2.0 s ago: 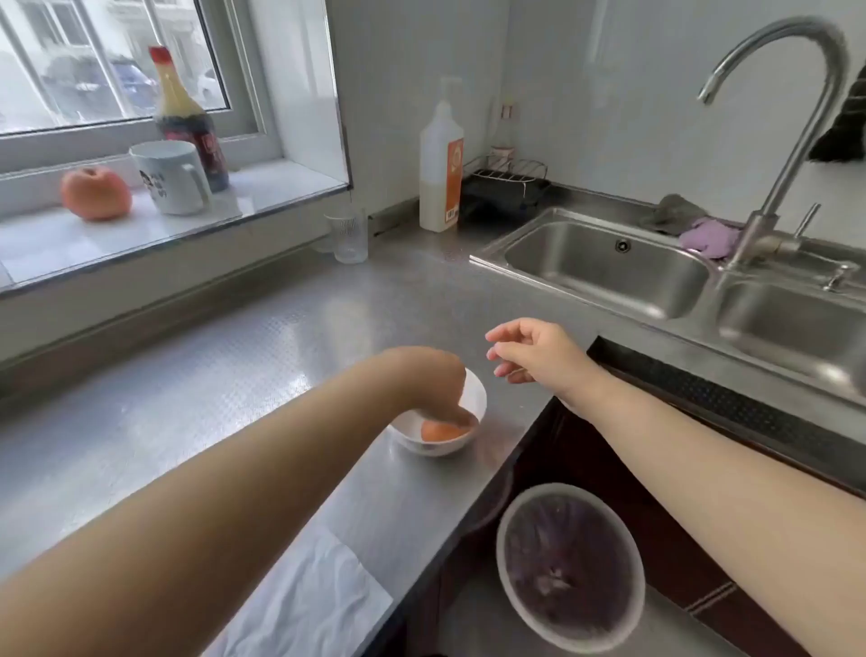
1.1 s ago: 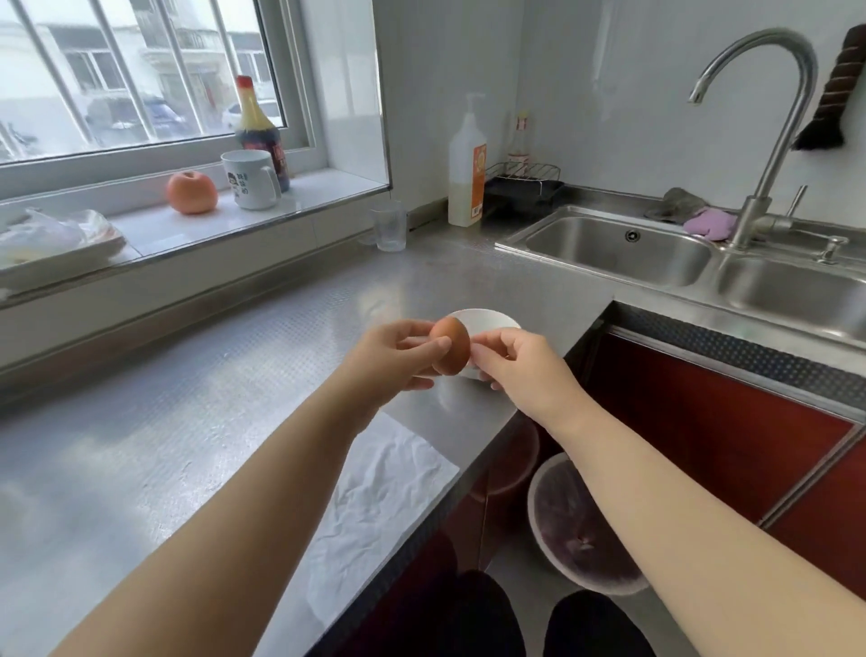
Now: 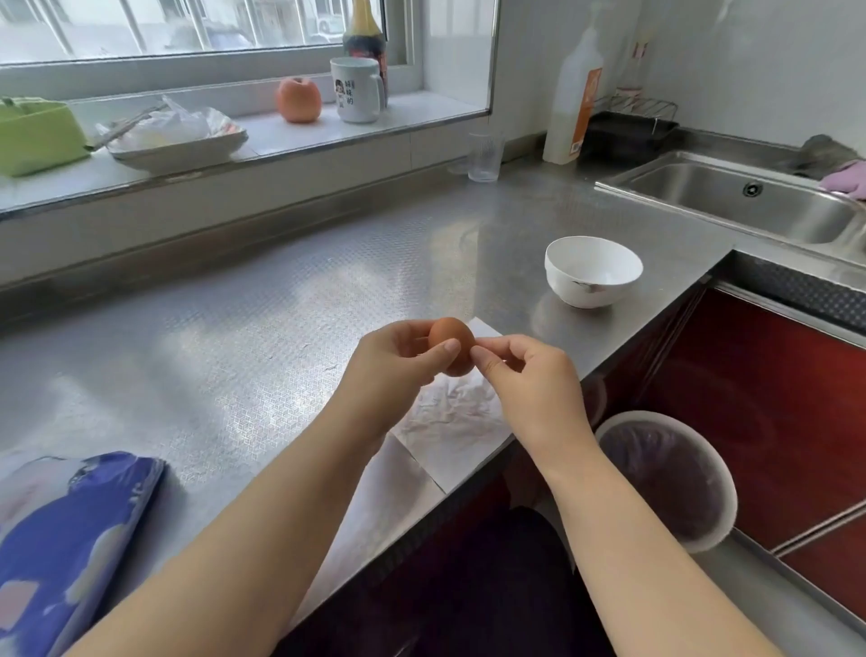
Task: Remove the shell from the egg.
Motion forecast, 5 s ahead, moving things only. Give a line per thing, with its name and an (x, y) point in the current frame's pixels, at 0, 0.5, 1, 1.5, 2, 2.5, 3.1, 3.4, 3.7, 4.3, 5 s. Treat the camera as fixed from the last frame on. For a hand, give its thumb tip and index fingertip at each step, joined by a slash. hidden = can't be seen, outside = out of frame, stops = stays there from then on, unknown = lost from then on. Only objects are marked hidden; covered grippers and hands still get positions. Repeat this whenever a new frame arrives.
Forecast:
brown boiled egg: (451, 345) (443, 357) (444, 358) (443, 345) (436, 343) stops
left hand: (456, 343)/(452, 327) (454, 355)/(439, 332) (453, 359)/(442, 335) (437, 335)/(438, 328) (430, 339)/(427, 311) (440, 338)/(433, 310) (437, 338)/(433, 310) (421, 336)/(424, 306) (420, 336)/(422, 298) (432, 335)/(425, 301) (427, 335)/(424, 300)
right hand: (473, 347)/(469, 342) (468, 352)/(464, 361) (473, 360)/(472, 372) (484, 355)/(481, 362) (459, 342)/(456, 337) (463, 343)/(459, 351) (472, 338)/(471, 350) (478, 356)/(480, 365) (457, 329)/(451, 324) (457, 333)/(453, 343) (478, 324)/(480, 335)

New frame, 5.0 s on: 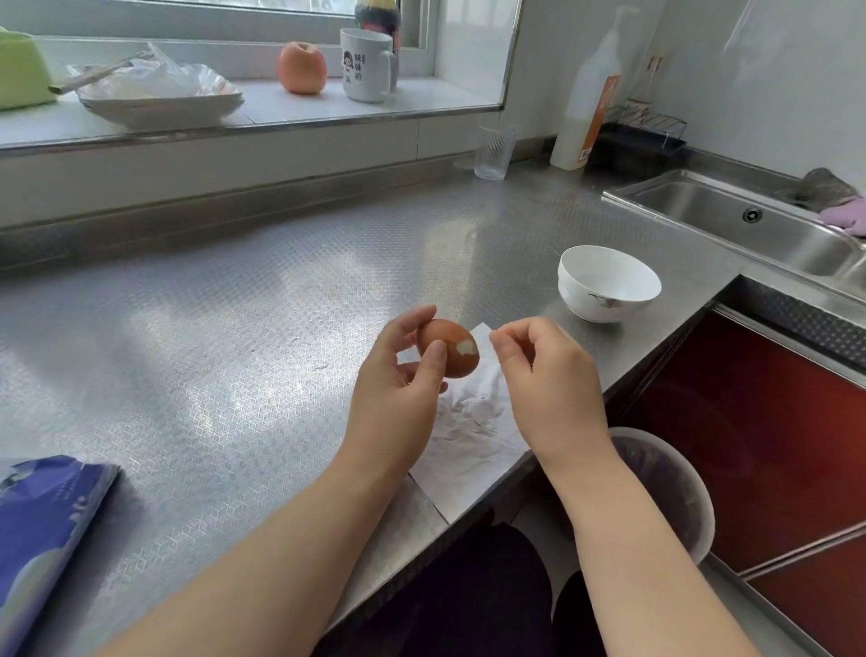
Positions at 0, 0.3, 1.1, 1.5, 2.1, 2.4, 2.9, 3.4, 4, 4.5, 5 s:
brown boiled egg: (448, 348) (441, 341) (446, 349) (452, 351) (444, 339) (450, 341) (468, 344) (460, 347) (450, 339) (442, 333) (444, 331)
left hand: (441, 341)/(440, 301) (431, 338)/(429, 298) (435, 339)/(437, 305) (438, 343)/(442, 308) (432, 334)/(432, 302) (439, 334)/(439, 303) (470, 364)/(459, 319) (456, 358)/(451, 314) (445, 352)/(440, 314) (442, 349)/(428, 308) (447, 350)/(431, 309)
right hand: (496, 333)/(496, 344) (504, 366)/(479, 355) (477, 336)/(476, 345) (487, 331)/(482, 343) (495, 374)/(471, 355) (495, 341)/(476, 334) (497, 330)/(491, 346) (494, 329)/(491, 345) (501, 325)/(489, 338) (481, 372)/(473, 382) (487, 372)/(487, 376)

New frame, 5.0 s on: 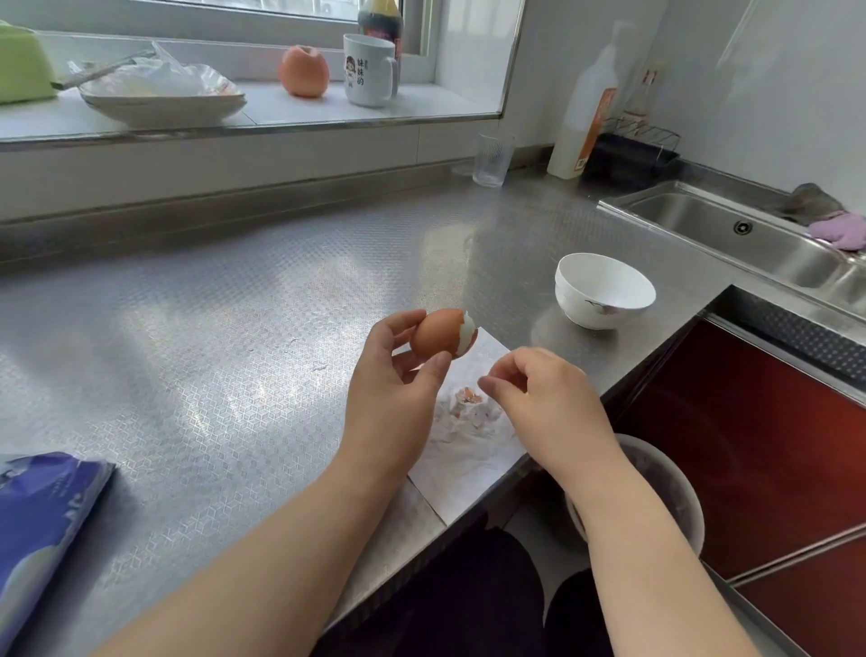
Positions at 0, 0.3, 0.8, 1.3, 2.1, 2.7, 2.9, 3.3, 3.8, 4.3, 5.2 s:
brown boiled egg: (444, 335) (456, 337) (444, 331) (457, 335) (468, 345) (451, 333) (449, 331) (452, 331) (469, 342) (468, 344) (454, 336)
left hand: (446, 353)/(432, 312) (461, 360)/(446, 317) (453, 352)/(433, 311) (465, 362)/(446, 318) (473, 368)/(459, 325) (450, 355)/(440, 314) (449, 353)/(448, 312) (445, 353)/(438, 309) (479, 374)/(459, 317) (471, 367)/(462, 315) (465, 355)/(443, 317)
right hand: (485, 376)/(485, 379) (503, 332)/(484, 336) (482, 390)/(478, 375) (493, 319)/(483, 327) (510, 323)/(499, 342) (475, 373)/(486, 381) (486, 382)/(471, 358) (499, 366)/(477, 354) (503, 317)/(489, 325) (510, 318)/(498, 333) (507, 334)/(499, 308)

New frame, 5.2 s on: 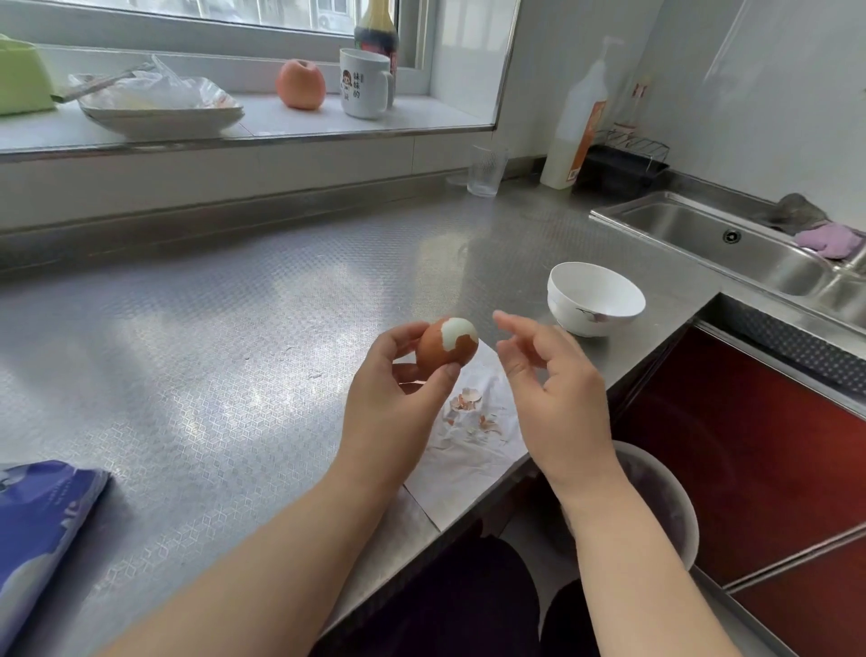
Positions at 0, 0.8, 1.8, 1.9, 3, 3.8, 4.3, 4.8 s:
left hand: (458, 362)/(436, 326) (464, 370)/(450, 330) (447, 354)/(444, 330) (447, 354)/(445, 331) (442, 358)/(449, 324) (439, 354)/(448, 317) (456, 363)/(458, 325) (453, 362)/(436, 318)
right hand: (499, 342)/(491, 316) (480, 352)/(481, 347) (521, 328)/(513, 334) (528, 328)/(520, 332) (533, 341)/(518, 332) (483, 332)/(458, 319) (485, 335)/(472, 339) (478, 356)/(467, 364)

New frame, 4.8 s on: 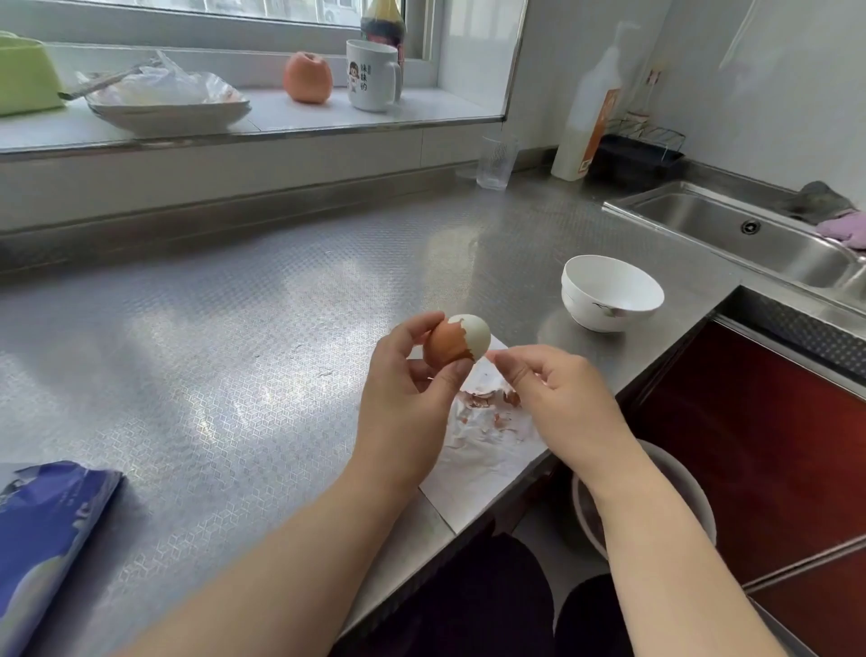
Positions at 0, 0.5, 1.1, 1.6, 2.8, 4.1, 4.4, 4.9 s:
brown boiled egg: (457, 341) (459, 348) (436, 330) (454, 329) stops
left hand: (466, 360)/(448, 314) (474, 364)/(452, 318) (443, 335)/(428, 312) (458, 346)/(451, 321) (472, 352)/(447, 321) (449, 339)/(444, 315) (451, 344)/(445, 324) (438, 340)/(449, 320)
right hand: (492, 353)/(481, 361) (486, 337)/(483, 326) (497, 380)/(492, 379) (501, 358)/(488, 354) (478, 339)/(474, 308) (516, 325)/(515, 331) (516, 324)/(511, 331) (511, 349)/(480, 327)

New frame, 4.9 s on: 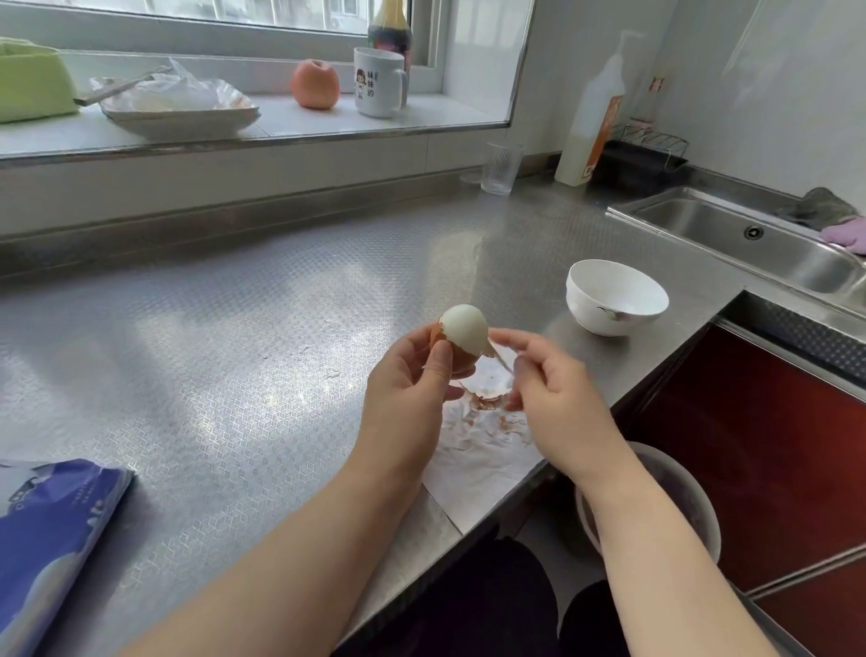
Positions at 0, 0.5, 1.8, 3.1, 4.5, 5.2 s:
left hand: (445, 342)/(456, 322) (443, 342)/(460, 321) (445, 338)/(437, 319) (457, 337)/(452, 337) (451, 337)/(459, 338) (470, 344)/(463, 339)
right hand: (518, 352)/(487, 330) (521, 352)/(498, 325) (492, 374)/(479, 357) (492, 329)/(486, 346) (498, 335)/(496, 329) (511, 335)/(510, 339)

